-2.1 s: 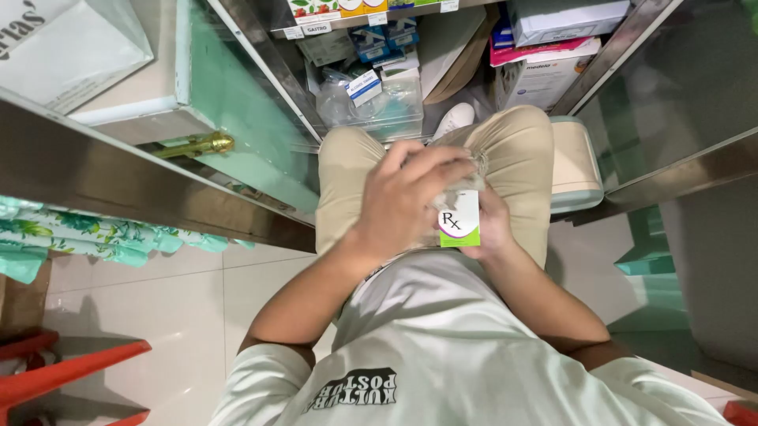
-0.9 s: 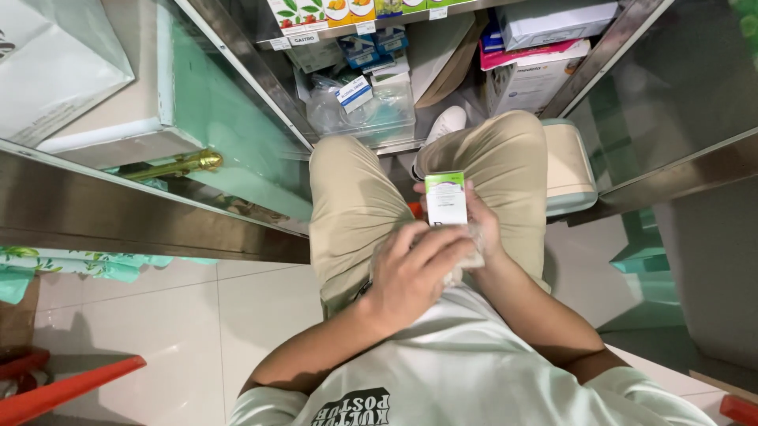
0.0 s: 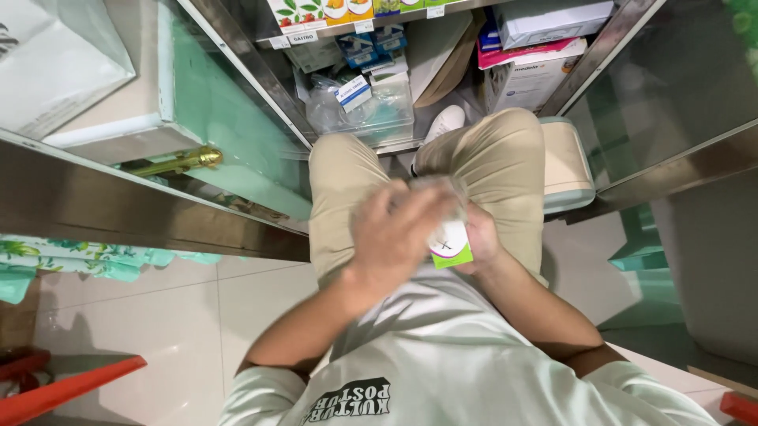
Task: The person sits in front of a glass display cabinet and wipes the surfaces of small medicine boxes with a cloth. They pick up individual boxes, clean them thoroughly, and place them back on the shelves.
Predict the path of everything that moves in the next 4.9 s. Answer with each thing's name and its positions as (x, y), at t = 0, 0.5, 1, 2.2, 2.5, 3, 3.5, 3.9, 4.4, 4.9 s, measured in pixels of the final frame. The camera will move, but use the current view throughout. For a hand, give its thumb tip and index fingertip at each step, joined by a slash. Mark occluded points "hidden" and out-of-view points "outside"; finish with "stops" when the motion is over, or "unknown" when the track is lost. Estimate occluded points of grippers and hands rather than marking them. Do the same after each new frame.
small green and white medicine box: (448, 237) (447, 238) (469, 156) outside outside outside outside outside outside outside
beige wiping cloth: (443, 196) (439, 208) (410, 193) (446, 25) (445, 24) (444, 25) (440, 20) (431, 32) (429, 36) (410, 38)
left hand: (428, 215)/(453, 201) (429, 223)/(445, 188) (430, 188)/(428, 164) (450, 27)/outside (448, 28)/outside (447, 27)/outside (444, 22)/outside (435, 36)/(436, 8) (434, 40)/(434, 14) (418, 43)/(415, 14)
right hand: (461, 199)/(426, 206) (465, 190)/(422, 197) (486, 180)/(496, 150) (468, 25)/(481, 2) (463, 28)/(479, 4) (461, 30)/(478, 6) (457, 27)/(473, 1) (456, 20)/outside (456, 17)/outside (461, 27)/outside

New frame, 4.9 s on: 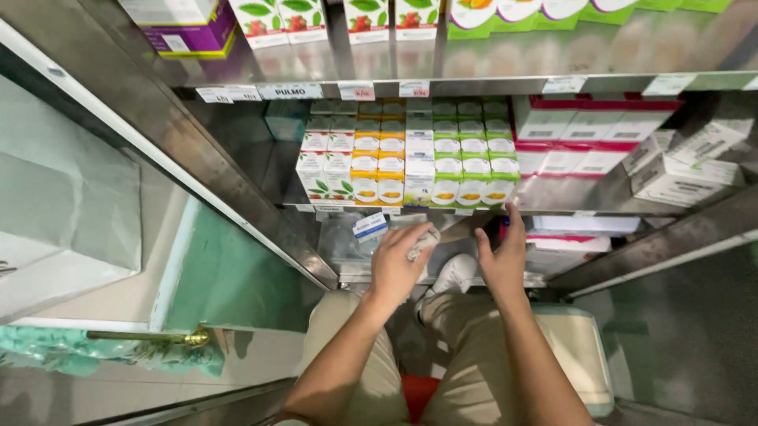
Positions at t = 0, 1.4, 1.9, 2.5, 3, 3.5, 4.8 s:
larger green and white salbutamol box: (471, 17) (452, 13) (447, 64) (413, 284) (425, 418) outside outside
beige wiping cloth: (422, 244) (411, 85) (414, 103) (395, 305) (393, 407) outside outside
left hand: (430, 248)/(431, 224) (422, 57)/(416, 15) (416, 95)/(401, 43) (393, 278)/(381, 259) (395, 372)/(396, 354) outside outside
right hand: (479, 230)/(511, 204) (460, 54)/outside (457, 107)/(499, 35) (415, 287)/(425, 266) (427, 394)/(433, 361) outside outside

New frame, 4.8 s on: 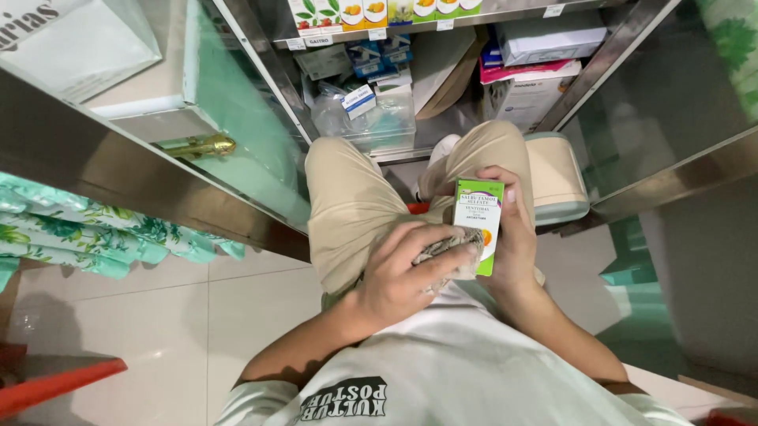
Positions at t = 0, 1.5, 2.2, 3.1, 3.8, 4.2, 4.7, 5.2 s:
larger green and white salbutamol box: (476, 225) (479, 213) (526, 192) (661, 218) (685, 230) (645, 226) (666, 237) (658, 226)
beige wiping cloth: (450, 256) (401, 238) (464, 217) (638, 135) (625, 198) (670, 227) (605, 198) (678, 229)
left hand: (459, 265)/(475, 246) (483, 278)/(500, 263) (554, 242)/(564, 228) (743, 194)/(748, 186) (717, 260)/(730, 268) (665, 251)/(688, 253) (687, 258)/(712, 262) (676, 257)/(695, 254)
right hand: (513, 192)/(486, 174) (515, 181)/(491, 168) (564, 166)/(533, 154) (744, 212)/(672, 170) (755, 237)/(714, 206) (699, 222)/(666, 199) (727, 240)/(693, 215) (719, 232)/(679, 204)

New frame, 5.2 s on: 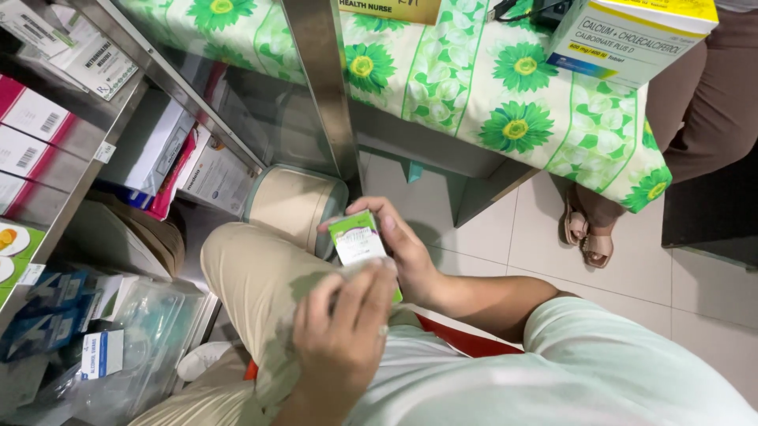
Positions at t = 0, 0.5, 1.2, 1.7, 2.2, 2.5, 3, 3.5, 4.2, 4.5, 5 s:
larger green and white salbutamol box: (361, 251) (310, 283) (271, 374) (281, 383) (285, 383) (287, 370) (284, 369) (283, 367) (253, 348) (265, 381) (273, 360)
beige wiping cloth: (361, 270) (247, 345) outside outside outside outside outside outside outside outside outside
left hand: (382, 291)/(389, 265) (332, 317)/(341, 293) (294, 406)/(288, 387) (298, 420)/(296, 395) (290, 410)/(263, 416) outside/(291, 424) outside (214, 406)/(198, 391) outside outside outside
right hand: (385, 217)/(353, 217) (330, 255)/(298, 242) (262, 337)/(239, 334) (272, 349)/(249, 344) (272, 349)/(240, 340) (279, 338)/(250, 331) (281, 357)/(240, 321) (257, 322)/(231, 363) (234, 309)/(196, 317) (227, 339)/(198, 349) (245, 317)/(219, 323)

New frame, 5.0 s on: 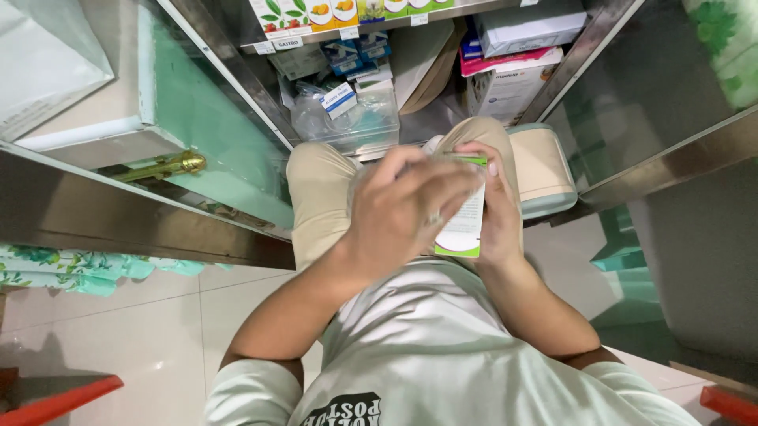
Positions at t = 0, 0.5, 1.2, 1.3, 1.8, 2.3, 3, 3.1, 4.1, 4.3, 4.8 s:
larger green and white salbutamol box: (463, 209) (470, 205) (472, 219) (475, 217) (484, 196) (471, 222) (468, 209) (469, 204) (489, 192) (481, 202) (492, 199)
beige wiping cloth: (431, 211) (440, 220) (454, 218) (455, 212) (455, 245) (448, 219) (442, 231) (445, 236) (453, 226) (451, 201) (446, 228)
left hand: (464, 191)/(477, 179) (471, 198)/(487, 189) (486, 189)/(500, 181) (486, 216)/(501, 208) (476, 263)/(485, 256) (481, 192)/(495, 187) (480, 254)/(491, 242) (478, 262)/(491, 251) (498, 251)/(511, 240) (490, 232)/(503, 218) (497, 255)/(509, 246)
right hand: (498, 167)/(470, 151) (500, 170)/(470, 151) (499, 182)/(474, 163) (510, 187)/(484, 168) (518, 170)/(475, 164) (503, 184)/(467, 170) (500, 187)/(487, 168) (502, 184)/(487, 167) (523, 161)/(477, 130) (518, 170)/(472, 137) (529, 169)/(490, 133)

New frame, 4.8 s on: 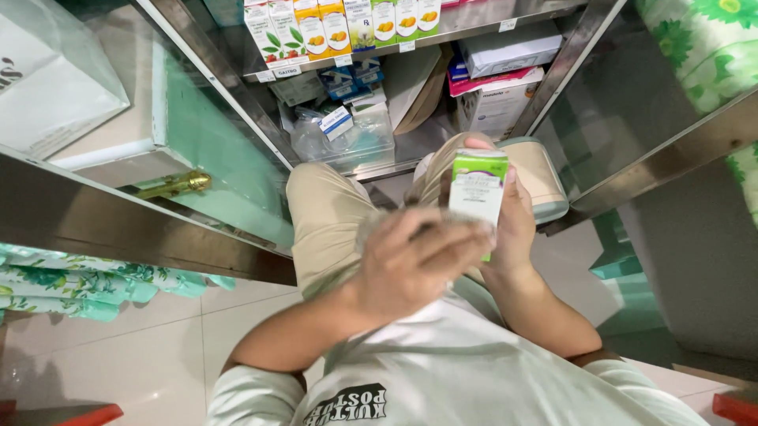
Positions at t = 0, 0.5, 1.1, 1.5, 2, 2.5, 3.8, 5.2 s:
larger green and white salbutamol box: (476, 201) (486, 203) (489, 210) (483, 222) (481, 221) (477, 218) (429, 81) (411, 52)
beige wiping cloth: (434, 225) (445, 245) (447, 251) (433, 231) (461, 173) (424, 254) (404, 119) (404, 82)
left hand: (480, 249)/(490, 239) (468, 274)/(488, 269) (468, 277)/(487, 271) (497, 194)/(503, 173) (480, 198)/(491, 182) (452, 254)/(438, 221) (418, 105)/(413, 72) (402, 65)/(397, 43)
right hand: (507, 172)/(472, 142) (510, 201)/(465, 174) (531, 174)/(467, 180) (507, 180)/(457, 162) (507, 178)/(459, 165) (494, 183)/(468, 154) (439, 112)/(446, 90) (420, 71)/(423, 57)

